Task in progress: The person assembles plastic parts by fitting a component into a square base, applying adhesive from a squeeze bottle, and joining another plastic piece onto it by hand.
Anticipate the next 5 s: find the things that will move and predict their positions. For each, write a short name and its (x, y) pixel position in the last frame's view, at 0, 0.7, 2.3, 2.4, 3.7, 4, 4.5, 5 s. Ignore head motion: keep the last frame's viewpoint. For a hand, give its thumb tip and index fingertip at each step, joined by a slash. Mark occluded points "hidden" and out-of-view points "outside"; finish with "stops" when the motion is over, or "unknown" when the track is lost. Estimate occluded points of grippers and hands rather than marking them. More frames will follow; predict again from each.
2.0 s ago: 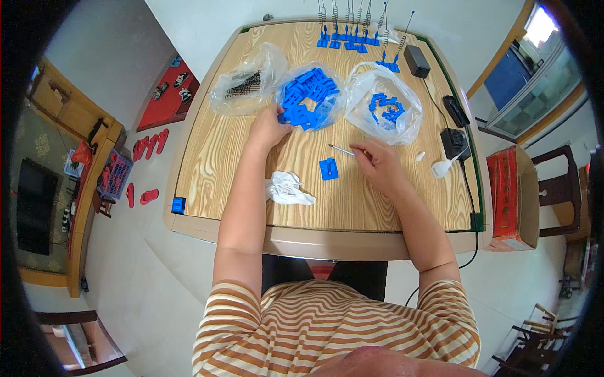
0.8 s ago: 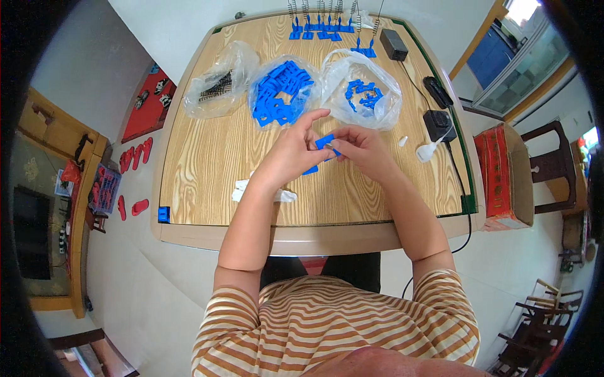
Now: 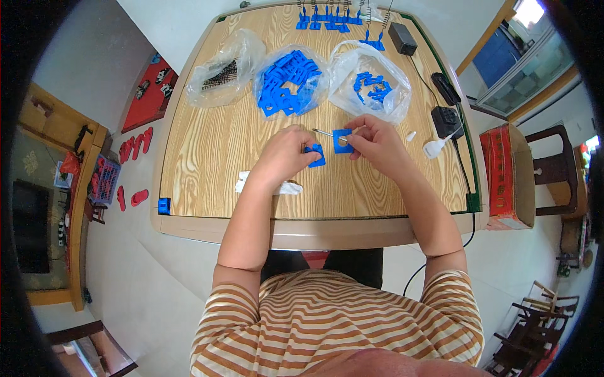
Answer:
blue square plate with round hole: (343, 141) (341, 155) (343, 163) (343, 163) (341, 171) stops
blue square base with stem: (315, 156) (312, 133) (308, 148) (309, 147) (330, 147) (331, 149) (331, 150) (320, 146)
left hand: (315, 157)/(311, 147) (305, 123)/(316, 126) (305, 142)/(309, 143) (304, 142)/(308, 143) (319, 129)/(334, 135) (320, 129)/(336, 139) (322, 130)/(335, 140) (318, 132)/(323, 134)
right hand: (350, 137)/(348, 130) (346, 149)/(342, 140) (348, 162)/(342, 153) (347, 162)/(342, 153) (341, 162)/(338, 147) (343, 159)/(339, 148) (344, 159)/(339, 148) (353, 144)/(348, 136)

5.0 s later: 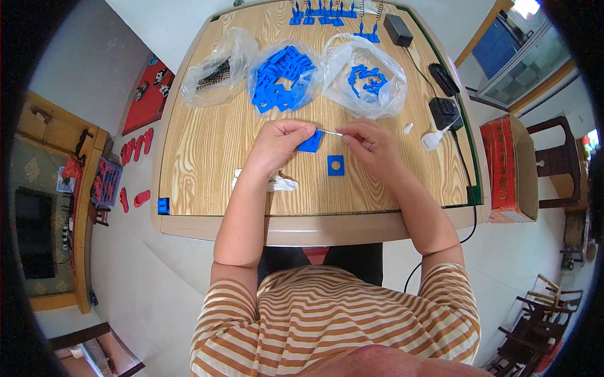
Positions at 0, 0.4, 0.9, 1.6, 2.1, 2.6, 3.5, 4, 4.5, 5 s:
blue square plate with round hole: (336, 166) (335, 165) (336, 168) (335, 168) (334, 172) (334, 150) (351, 148) (329, 142) (334, 147) (335, 149)
left hand: (311, 127)/(317, 128) (314, 143)/(315, 141) (309, 142)/(310, 141) (304, 137)/(310, 136) (300, 131)/(306, 129) (286, 114)/(293, 111) (338, 142)/(353, 144) (317, 141)/(333, 131) (319, 146)/(338, 133) unknown
right hand: (347, 138)/(342, 130) (342, 166)/(344, 151) (339, 177)/(344, 155) (339, 178)/(343, 156) (337, 179)/(339, 159) (341, 148)/(336, 139) (359, 137)/(352, 131) (367, 135)/(357, 125) (489, 354)/outside (458, 324)/(329, 367)

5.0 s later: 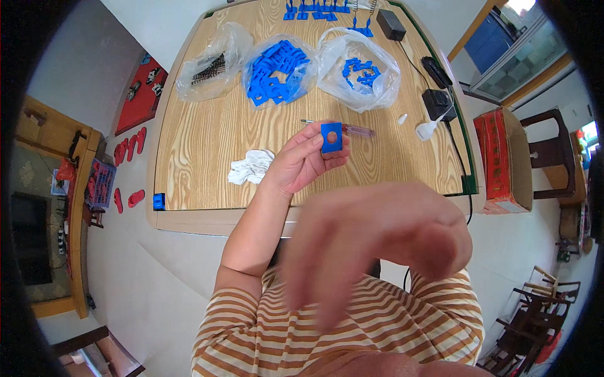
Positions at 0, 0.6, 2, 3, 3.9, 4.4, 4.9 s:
blue square plate with round hole: (332, 136) (334, 138) hidden (354, 148) (359, 155) (353, 152) (368, 158)
crumpled white tissue: (251, 167) (251, 167) (251, 167) (237, 168) (245, 182) stops
right hand: (477, 275)/(346, 340) outside (348, 96)/(280, 109) (252, 175)/(255, 174) (224, 327)/(154, 341) (269, 341)/outside (285, 202)/(283, 183)

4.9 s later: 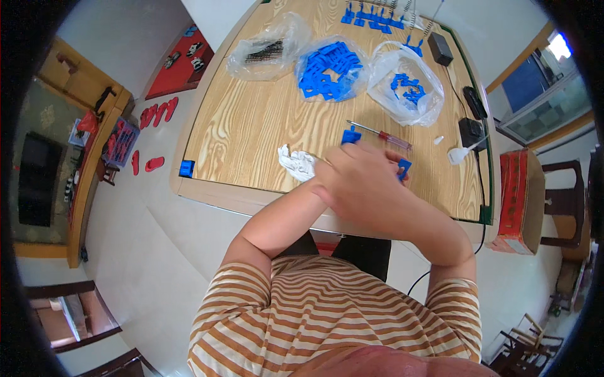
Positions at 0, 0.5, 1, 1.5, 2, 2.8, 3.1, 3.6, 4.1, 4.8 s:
blue square plate with round hole: (403, 170) (394, 162) (392, 158) (390, 155) (389, 155) (385, 130) (389, 128) (387, 131) (387, 130) (378, 120)
crumpled white tissue: (297, 163) (268, 164) (266, 158) (273, 141) (295, 146) stops
left hand: (394, 163)/(402, 158) (385, 158)/(395, 154) (384, 153)/(393, 150) (382, 150)/(392, 148) (378, 150)/(389, 146) (372, 121)/(388, 122) (378, 119)/(396, 121) (376, 122)/(397, 126) (374, 122)/(393, 124) (365, 113)/(380, 111)
right hand: (324, 193)/(326, 174) (289, 173)/(289, 170) (285, 164)/(286, 161) (287, 159)/(288, 157) (287, 167)/(284, 158) (401, 145)/(406, 113) (391, 148)/(403, 114) (386, 149)/(397, 118) (390, 150)/(400, 116) (453, 162)/(461, 159)

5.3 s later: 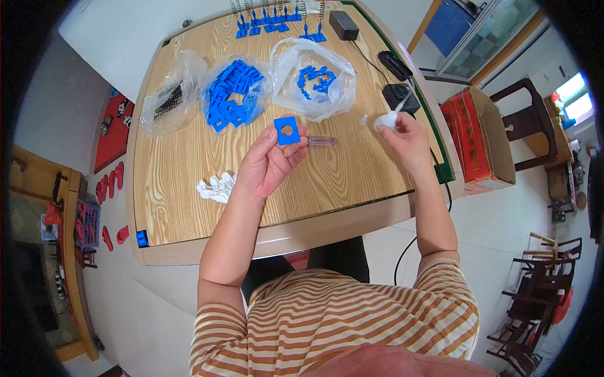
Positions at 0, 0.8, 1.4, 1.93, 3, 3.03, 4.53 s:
white glue squeeze bottle: (386, 122) (354, 96) (365, 94) (366, 93) (370, 91) stops
left hand: (269, 130)/(287, 119) (263, 129)/(282, 120) (262, 132)/(282, 120) (269, 134)/(287, 126) (271, 135)/(293, 128) stops
right hand: (380, 129)/(386, 121) (355, 106)/(356, 90) (370, 100)/(371, 85) (376, 100)/(375, 83) (382, 99)/(381, 81) stops

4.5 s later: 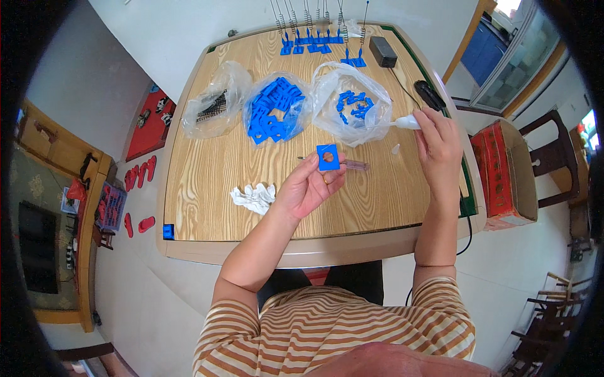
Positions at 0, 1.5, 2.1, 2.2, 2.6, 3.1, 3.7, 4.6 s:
blue square plate with round hole: (328, 157) (328, 157) (328, 156) (328, 156) (326, 155) (314, 147) (309, 146) (306, 146)
white glue squeeze bottle: (408, 123) (406, 121) (406, 120) (406, 120) (406, 120) (399, 111) (388, 91) (377, 92)
left hand: (310, 155)/(332, 151) (312, 154)/(330, 150) (310, 154)/(333, 151) (310, 154)/(333, 150) (310, 153)/(328, 148) (298, 147)/(316, 140) (291, 147)/(312, 137) (288, 147)/(309, 138)
right hand: (420, 131)/(419, 112) (418, 130)/(418, 111) (418, 129)/(418, 111) (418, 129)/(417, 111) (417, 128)/(417, 112) (407, 117)/(405, 102) (398, 97)/(395, 81) (389, 96)/(385, 82)

